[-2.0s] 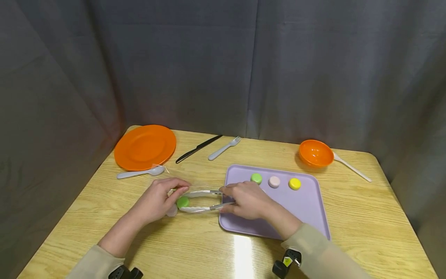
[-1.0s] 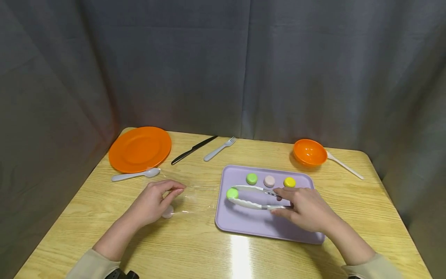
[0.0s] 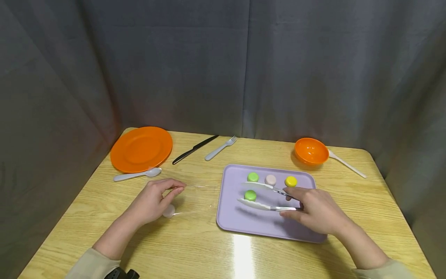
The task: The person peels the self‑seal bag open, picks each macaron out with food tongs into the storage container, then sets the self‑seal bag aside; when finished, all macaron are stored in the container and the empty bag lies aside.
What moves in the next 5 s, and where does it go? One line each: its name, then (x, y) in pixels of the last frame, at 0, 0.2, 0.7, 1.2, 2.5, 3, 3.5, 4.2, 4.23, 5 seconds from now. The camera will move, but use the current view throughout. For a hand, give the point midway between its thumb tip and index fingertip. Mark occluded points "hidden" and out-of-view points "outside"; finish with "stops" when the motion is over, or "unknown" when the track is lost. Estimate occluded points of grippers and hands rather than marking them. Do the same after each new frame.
white-tipped metal tongs: (272, 198) (266, 199) (239, 201) (220, 196) (198, 196) (200, 198) (221, 199) (268, 198) (270, 198) (302, 211)
green macaron: hidden hidden hidden hidden hidden hidden (194, 192) (237, 187) (239, 187) (271, 195)
right hand: (278, 200) (272, 199) (247, 201) (229, 198) (210, 199) (212, 203) (231, 201) (275, 203) (277, 203) (306, 213)

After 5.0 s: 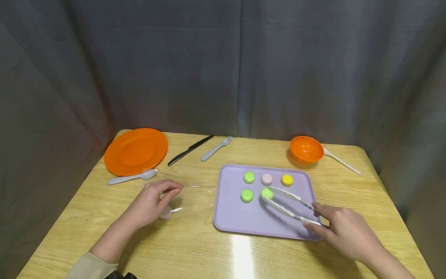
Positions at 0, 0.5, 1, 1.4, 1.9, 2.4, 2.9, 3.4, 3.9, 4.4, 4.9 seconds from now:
white-tipped metal tongs: (298, 209) (299, 211) (272, 205) (244, 198) (220, 194) (203, 200) (193, 204) (194, 202) (212, 198) (245, 196) (286, 197)
pale pink macaron: (165, 212) (165, 212) (165, 212) (165, 212) (165, 212) (165, 212) (165, 212) (168, 210) (182, 203) (214, 196) (251, 192)
right hand: (302, 211) (304, 217) (277, 208) (252, 198) (229, 192) (212, 196) (204, 200) (206, 198) (224, 196) (255, 195) (292, 198)

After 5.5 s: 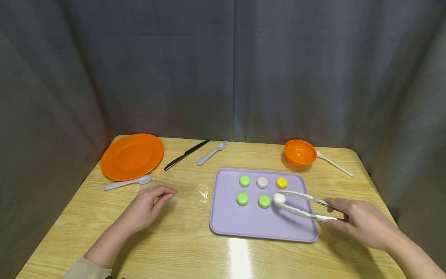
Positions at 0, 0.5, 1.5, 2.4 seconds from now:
white-tipped metal tongs: (311, 207) (315, 211) (339, 197) (343, 201)
left hand: (179, 192) (179, 192) (184, 198) (186, 205)
right hand: (318, 212) (322, 216) (337, 205) (343, 207)

